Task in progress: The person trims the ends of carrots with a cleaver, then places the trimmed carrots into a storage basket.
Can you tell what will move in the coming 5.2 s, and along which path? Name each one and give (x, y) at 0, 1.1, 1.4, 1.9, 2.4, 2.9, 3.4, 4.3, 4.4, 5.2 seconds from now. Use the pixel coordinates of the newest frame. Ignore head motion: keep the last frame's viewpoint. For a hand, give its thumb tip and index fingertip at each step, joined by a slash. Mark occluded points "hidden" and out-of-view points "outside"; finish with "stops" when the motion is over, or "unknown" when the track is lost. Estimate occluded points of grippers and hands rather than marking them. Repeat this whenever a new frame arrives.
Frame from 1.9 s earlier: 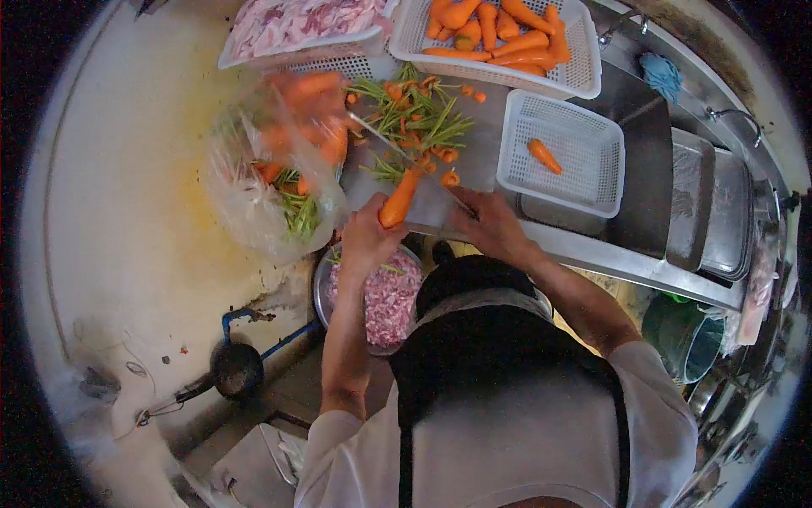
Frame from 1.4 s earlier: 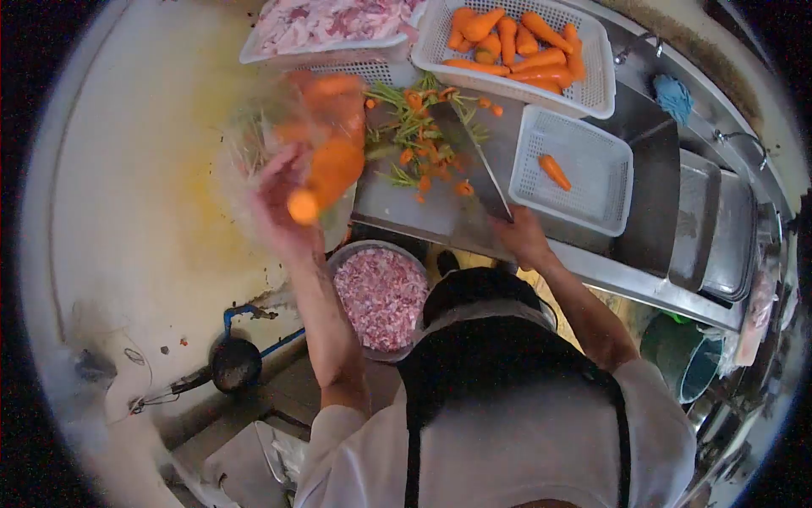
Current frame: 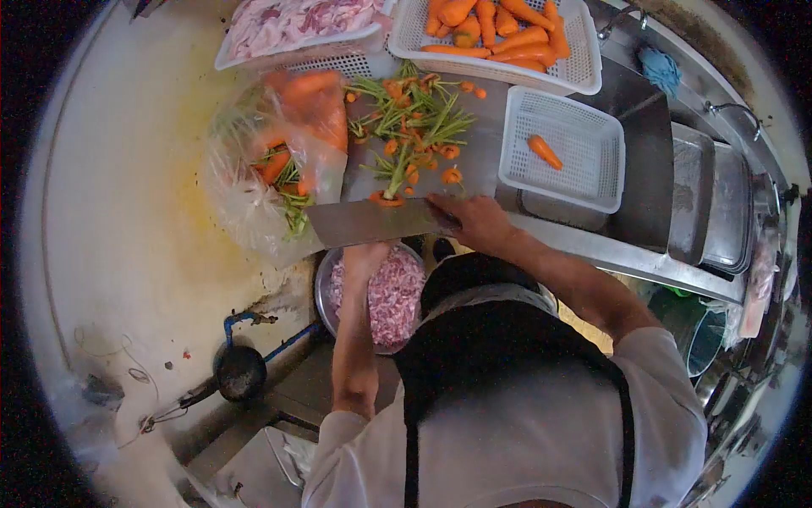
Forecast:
steel cleaver: (374, 221) (538, 163) (503, 159) (518, 164) (417, 166) (407, 180) (400, 133) (374, 246) (374, 244) (368, 214)
carrot: (386, 203) (442, 33) stops
carrot: hidden hidden hidden (280, 215) (410, 192) (404, 199) (355, 161) (398, 203) (397, 201) (380, 194)
left hand: (393, 229)/(384, 207) (296, 176)/(291, 176) (313, 165)/(298, 161) (276, 222)/(280, 193) (418, 220)/(407, 193) (404, 224)/(393, 199) (374, 161)/(358, 153) (409, 240)/(396, 207) (408, 239)/(395, 205) (395, 240)/(389, 210)
right hand: (445, 223)/(433, 196) (536, 224)/(538, 231) (517, 220)/(519, 217) (529, 234)/(526, 224) (479, 211)/(464, 189) (466, 213)/(453, 196) (442, 184)/(445, 173) (472, 243)/(441, 201) (473, 242)/(441, 199) (456, 232)/(431, 199)

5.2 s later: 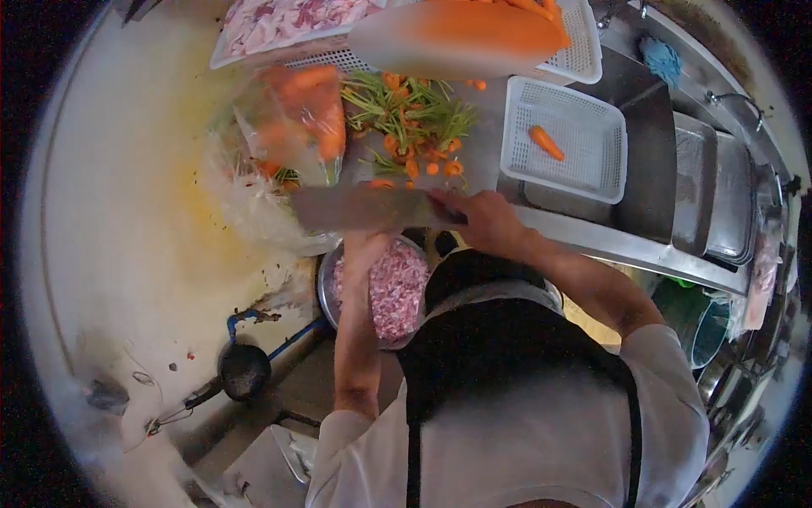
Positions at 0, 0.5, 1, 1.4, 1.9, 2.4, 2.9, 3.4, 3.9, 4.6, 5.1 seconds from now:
steel cleaver: (368, 208) (391, 180) (378, 188) (478, 130) (531, 149) (503, 163) (499, 159) (488, 155) (382, 230) (371, 226) (406, 163)
carrot: (379, 188) (386, 209) (386, 213) (410, 131) outside outside outside outside hidden hidden hidden
carrot: hidden hidden hidden hidden hidden hidden (246, 204) (385, 195) (405, 188) (385, 194) (367, 201)
left hand: (396, 234)/(390, 204) (399, 228)/(389, 199) (407, 236)/(398, 201) (427, 124)/(408, 106) (268, 160)/(271, 156) (260, 148)/(264, 141) (241, 215)/(247, 178) (412, 216)/(386, 177) (427, 218)/(406, 188) (408, 221)/(393, 198) (390, 208)/(366, 184)
right hand: (457, 224)/(432, 191) (463, 205)/(446, 174) (457, 204)/(440, 180) (497, 201)/(499, 198) (534, 215)/(537, 225) (520, 225)/(523, 233) (515, 227)/(513, 222) (509, 204)/(507, 191) (478, 235)/(453, 197) (448, 218)/(430, 185) (469, 196)/(458, 178)

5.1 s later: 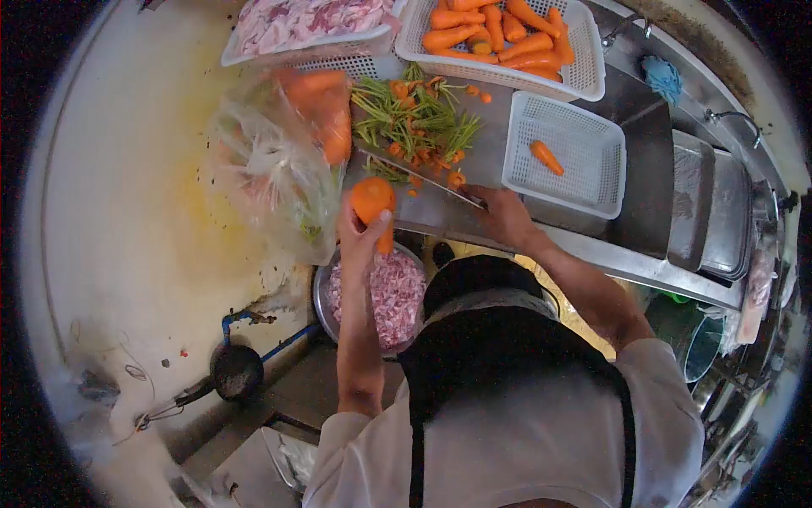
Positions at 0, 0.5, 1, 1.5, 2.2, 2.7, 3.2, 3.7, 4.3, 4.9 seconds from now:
steel cleaver: (412, 171) (439, 156) (482, 159) (537, 164) (517, 174) (515, 178) (505, 167) (524, 173) (525, 167) (462, 203)
carrot: (376, 207) (392, 203) (395, 182) (507, 7) stops
carrot: hidden hidden hidden hidden hidden (257, 197) (212, 223) (251, 236) (426, 198) (407, 199)
left hand: (395, 215)/(373, 191) (367, 216)/(371, 200) (369, 194)/(379, 180) (271, 175)/(271, 171) (243, 162)/(219, 164) (232, 179)/(222, 180) (134, 224)/(152, 193) (133, 214)/(172, 185) (366, 165)/(414, 163) (426, 209)/(416, 190)
right hand: (472, 207)/(462, 189) (473, 211)/(470, 190) (500, 225)/(504, 224) (534, 229)/(538, 242) (528, 235)/(530, 240) (527, 241)/(523, 229) (521, 235)/(517, 228) (531, 239)/(529, 238) (531, 230)/(533, 238) (508, 229)/(505, 207)

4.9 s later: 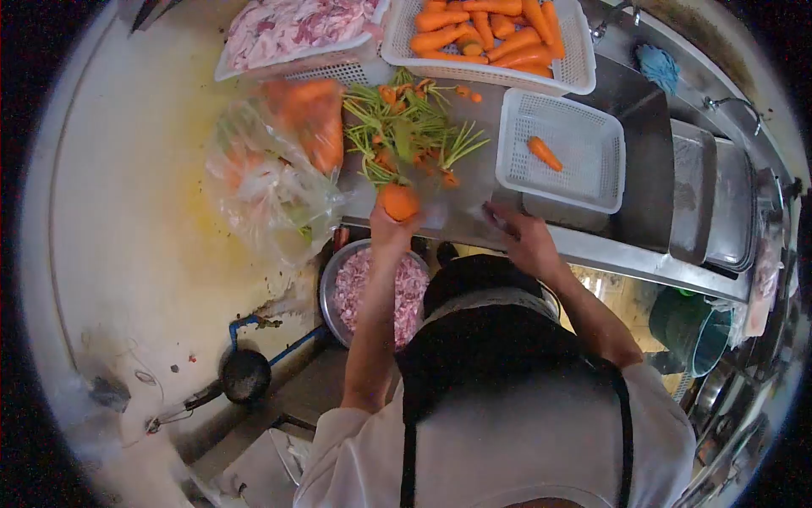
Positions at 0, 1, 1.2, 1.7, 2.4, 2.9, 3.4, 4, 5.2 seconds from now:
steel cleaver: (450, 206) (373, 239) (371, 231) (404, 198) (433, 162) (436, 173) (427, 129) (536, 166) (433, 203)
carrot: (398, 203) (387, 210) (384, 208) (371, 231) (385, 193) (401, 194) (383, 149) (491, 33) (491, 33)
left hand: (418, 212)/(408, 194) (406, 231)/(397, 212) (401, 242)/(392, 224) (377, 250)/(380, 223) (367, 196)/(364, 188) (385, 203)/(381, 197) (396, 155)/(364, 146) (232, 203)/(225, 205) (236, 185)/(216, 186)
right hand: (498, 229)/(493, 207) (448, 235)/(432, 207) (447, 231)/(428, 206) (474, 213)/(461, 192) (466, 217)/(463, 203) (474, 225)/(472, 209) (448, 202)/(447, 198) (530, 228)/(532, 236) (491, 239)/(484, 221)

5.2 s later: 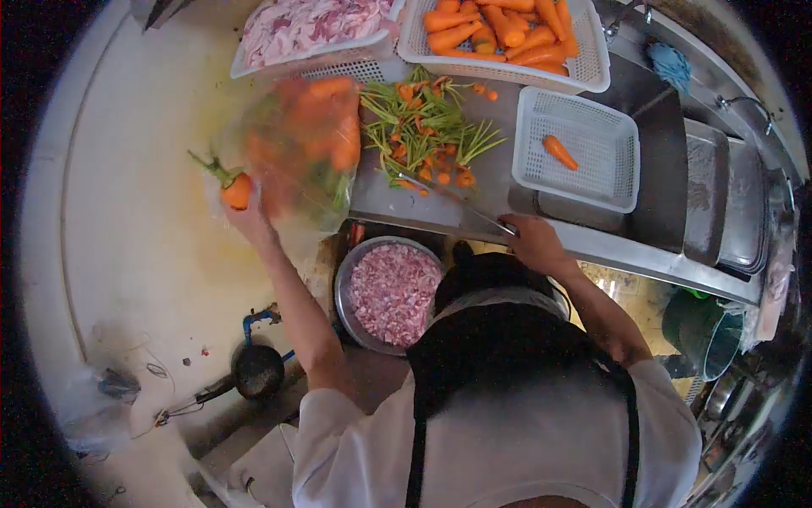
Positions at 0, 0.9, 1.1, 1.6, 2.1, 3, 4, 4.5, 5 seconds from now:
steel cleaver: (450, 199) (393, 249) (390, 251) (380, 234) (434, 157) (397, 193) (452, 183) (516, 150) (534, 161)
carrot: (236, 192) (413, 205) (411, 205) (396, 206) (389, 212) (391, 219) (392, 205) (444, 16) (494, 23)
left hand: (254, 179)/(233, 180) (427, 238)/(406, 207) (423, 242)/(403, 212) (410, 250)/(394, 222) (411, 229)/(386, 191) (409, 242)/(394, 205) (367, 220)/(373, 213) (370, 78)/(354, 67) (299, 164)/(311, 154)
right hand: (508, 235)/(501, 217) (476, 243)/(466, 210) (471, 239)/(462, 208) (455, 229)/(446, 204) (478, 209)/(471, 189) (469, 219)/(461, 197) (495, 231)/(495, 222) (524, 223)/(527, 230) (537, 231)/(542, 238)

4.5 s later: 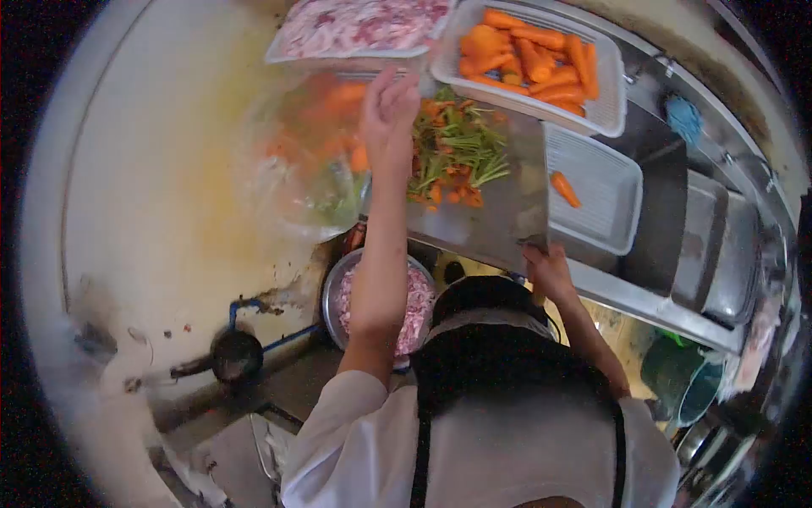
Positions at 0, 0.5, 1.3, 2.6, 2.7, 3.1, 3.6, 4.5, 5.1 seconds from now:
steel cleaver: (528, 180) (542, 194) (513, 198) (475, 175) (487, 166) (411, 221) (391, 257) (416, 230) (402, 244)
carrot: (483, 44) (528, 59) stops
carrot: hidden hidden hidden (329, 201) (343, 200) (413, 217) (422, 217) (401, 220) (423, 208)
left hand: (412, 90)/(397, 76) (320, 159)/(334, 152) (324, 150)/(336, 137) (296, 186)/(316, 164) (289, 191)/(323, 165) (434, 235)/(430, 214) (418, 251)/(413, 225) (394, 253)/(387, 236) (419, 243)/(409, 221)
right hand: (525, 251)/(527, 257) (536, 259)/(540, 267) (523, 261)/(525, 264) (496, 241)/(498, 229) (502, 231)/(504, 218) (490, 250)/(482, 222) (463, 258)/(460, 223) (494, 251)/(485, 224) (476, 251)/(470, 221)

